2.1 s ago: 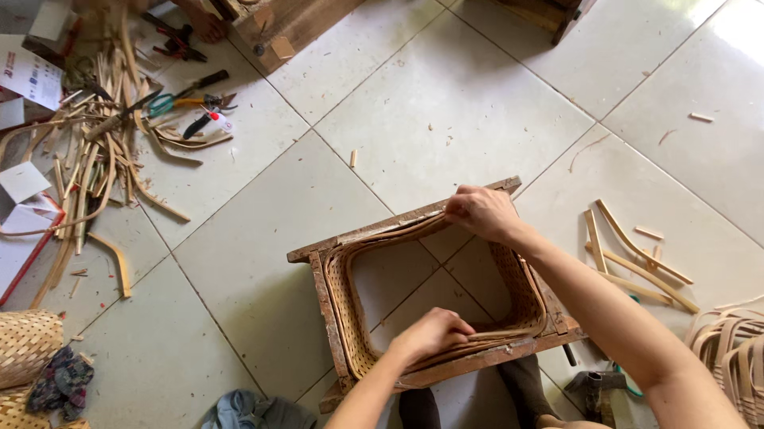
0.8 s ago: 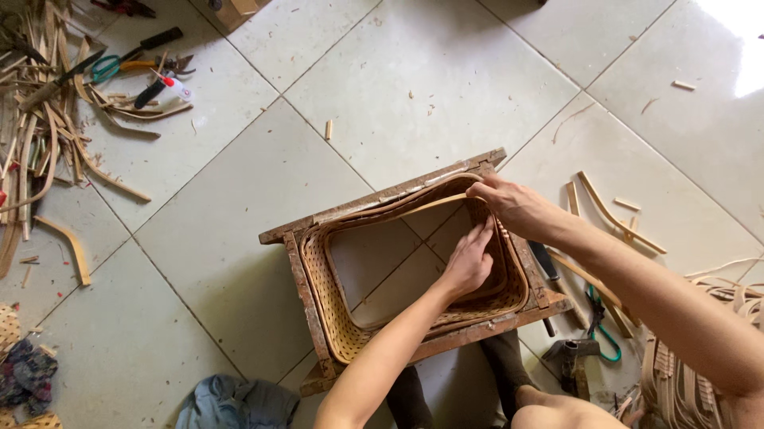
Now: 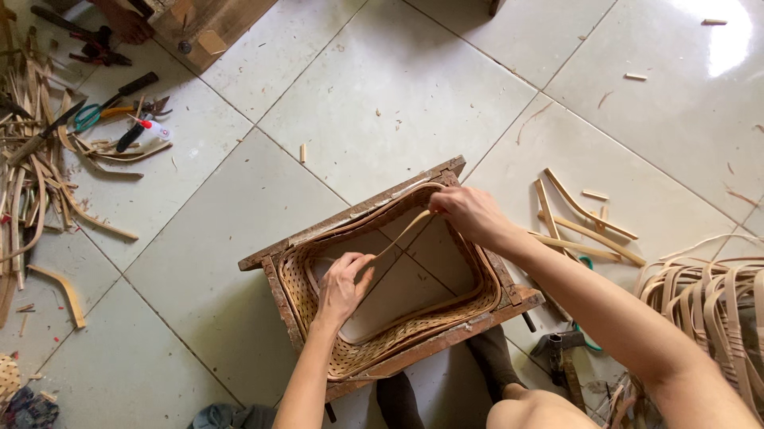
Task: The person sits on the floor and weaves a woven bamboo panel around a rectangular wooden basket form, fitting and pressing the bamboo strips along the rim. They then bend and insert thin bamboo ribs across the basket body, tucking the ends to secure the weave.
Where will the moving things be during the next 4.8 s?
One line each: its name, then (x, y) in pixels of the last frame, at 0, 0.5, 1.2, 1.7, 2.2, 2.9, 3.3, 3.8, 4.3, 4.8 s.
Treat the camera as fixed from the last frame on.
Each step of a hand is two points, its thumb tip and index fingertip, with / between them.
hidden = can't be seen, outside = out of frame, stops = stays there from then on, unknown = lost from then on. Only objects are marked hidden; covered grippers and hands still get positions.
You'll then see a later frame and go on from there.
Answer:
thin bamboo hoop: (400, 237) (382, 223) (381, 227) (387, 331) (386, 330) (401, 328) (402, 319) stops
left hand: (369, 268)/(370, 257) (364, 233)/(366, 229) (365, 247)/(369, 246) (367, 283)/(370, 276) (359, 332)/(355, 332) (375, 342)/(401, 332) (362, 252)/(367, 248) (315, 248)/(316, 238) (298, 250)/(305, 240) (326, 241)/(325, 230)
right hand: (441, 202)/(436, 206) (469, 234)/(448, 208) (449, 259)/(438, 241) (410, 319)/(416, 318) (411, 313)/(406, 310) (420, 323)/(414, 328) (398, 263)/(390, 259) (373, 221)/(368, 216) (364, 228)/(360, 224) (366, 221)/(357, 204)

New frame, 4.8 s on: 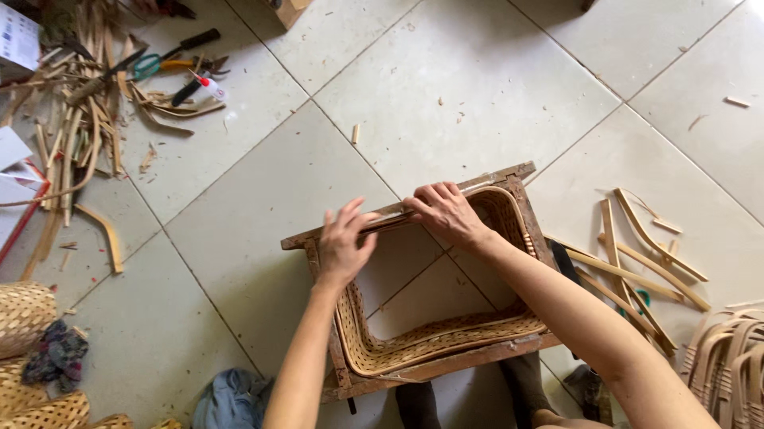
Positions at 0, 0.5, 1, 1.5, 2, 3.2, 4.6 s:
left hand: (373, 231)/(374, 220) (389, 228)/(393, 219) (391, 221)/(394, 209) (435, 360)/(433, 347) (428, 360)/(433, 349) (444, 371)/(435, 349) (494, 380)/(505, 315)
right hand: (416, 217)/(409, 197) (419, 216)/(419, 215) (420, 215)/(415, 205) (455, 360)/(454, 348) (466, 370)/(454, 359) (463, 371)/(449, 351) outside

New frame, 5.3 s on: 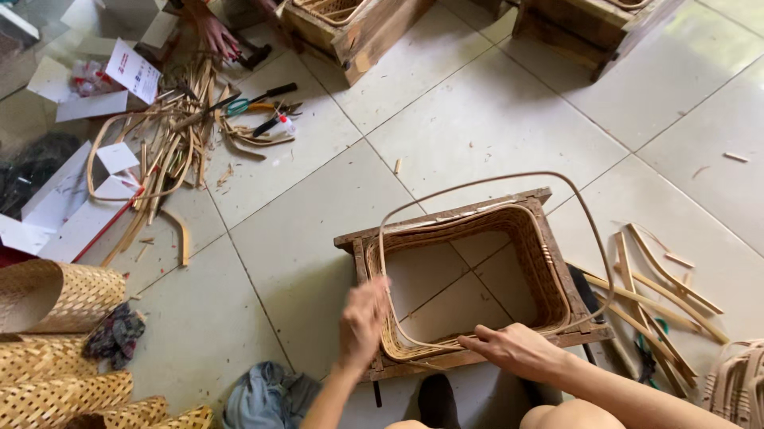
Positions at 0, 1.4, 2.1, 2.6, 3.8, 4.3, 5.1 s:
thin bamboo rim hoop: (483, 180) (448, 204) (446, 194) (446, 199) (449, 205) (451, 224) (447, 229)
left hand: (386, 294)/(386, 276) (420, 388)/(405, 362) (423, 392)/(403, 368) (421, 390)/(403, 364) (425, 370)/(405, 351) (429, 397)/(407, 376) (428, 411)/(405, 392)
right hand: (493, 352)/(462, 332) (508, 275)/(494, 261) (534, 227)/(535, 231) (570, 336)/(545, 282) (566, 346)/(554, 324) (541, 359)/(554, 353) (547, 305)/(527, 287)

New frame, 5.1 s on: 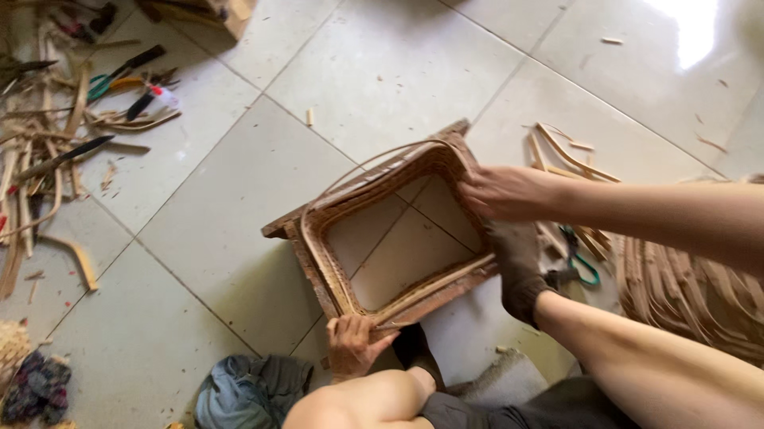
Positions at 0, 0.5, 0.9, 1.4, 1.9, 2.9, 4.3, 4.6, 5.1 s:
thin bamboo rim hoop: (370, 161) (361, 188) (372, 209) (377, 214) (378, 201) (396, 211) (390, 211) stops
left hand: (395, 335)/(370, 326) (365, 302)/(351, 301) (315, 253)/(301, 258) (320, 253)/(301, 260) (362, 217)/(361, 192) (394, 214)/(393, 209) (405, 208)/(377, 168) (414, 201)/(377, 171) (410, 200)/(376, 173)
right hand: (476, 207)/(456, 195) (379, 189)/(366, 185) (390, 208)/(378, 201) (389, 213)/(385, 208) (393, 213)/(382, 206) (471, 174)/(473, 171) (477, 290)/(475, 274) (422, 315)/(426, 303) (413, 302)/(421, 291)

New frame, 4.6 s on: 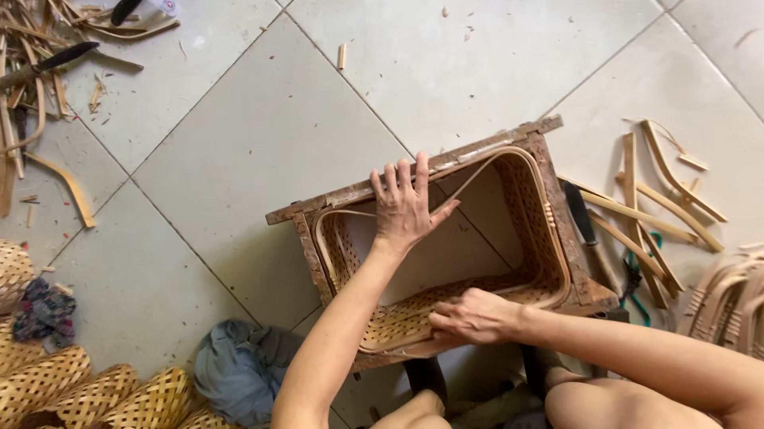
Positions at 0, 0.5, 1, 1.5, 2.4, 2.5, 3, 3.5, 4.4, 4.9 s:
thin bamboo rim hoop: (424, 214) (422, 212) (425, 192) (427, 192) (416, 193) (416, 193) (422, 188) stops
left hand: (456, 200)/(417, 153) (452, 199)/(417, 158) (450, 187)/(416, 164) (451, 185)/(417, 164) (475, 309)/(479, 296) (475, 308)/(478, 295) (482, 333)/(481, 288) (478, 331)/(479, 293) stops
right hand: (439, 337)/(445, 322) (432, 329)/(444, 315) (427, 324)/(437, 309) (428, 328)/(442, 316) (550, 276)/(559, 274) (546, 275)/(563, 273) (511, 267)/(517, 259) (336, 279)/(352, 274) (337, 278)/(350, 276) (336, 277)/(346, 277)

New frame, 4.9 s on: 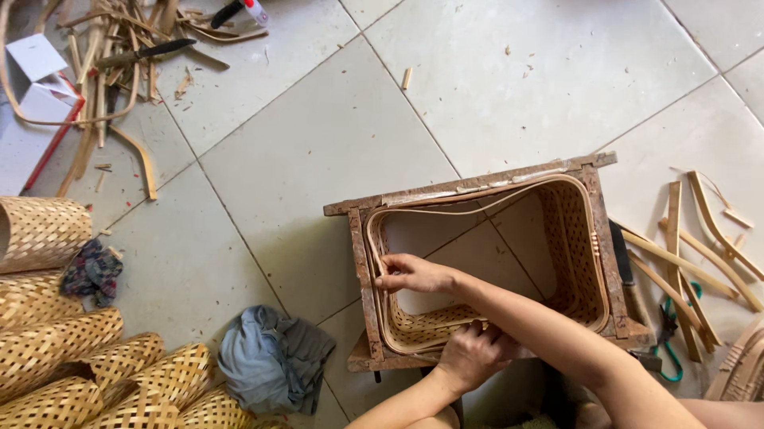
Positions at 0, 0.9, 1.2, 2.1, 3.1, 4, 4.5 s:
rectangular wooden form with woven bamboo panel: (485, 265) (485, 265) (485, 265) (485, 265) (475, 262) (452, 242) (477, 303)
thin bamboo hoop: (439, 310) (439, 310) (439, 310) (439, 310) (439, 310) (354, 203) (402, 283)
thin bamboo rim hoop: (468, 212) (462, 217) (464, 217) (470, 208) (460, 195) (420, 154) (465, 203)
short flat bamboo rib: (676, 261) (676, 261) (676, 261) (676, 261) (676, 261) (710, 279) (651, 254)
left hand: (508, 358)/(509, 328) (498, 364)/(499, 336) (501, 369)/(494, 347) (500, 209)/(471, 187) (452, 348)/(474, 300) (480, 293)/(460, 270) (492, 328)/(483, 316)
right hand: (374, 283)/(381, 285) (371, 288)/(384, 285) (365, 293)/(385, 294) (378, 297)/(382, 300) (605, 338)/(592, 313) (701, 294)/(706, 285) (657, 293)/(663, 280)

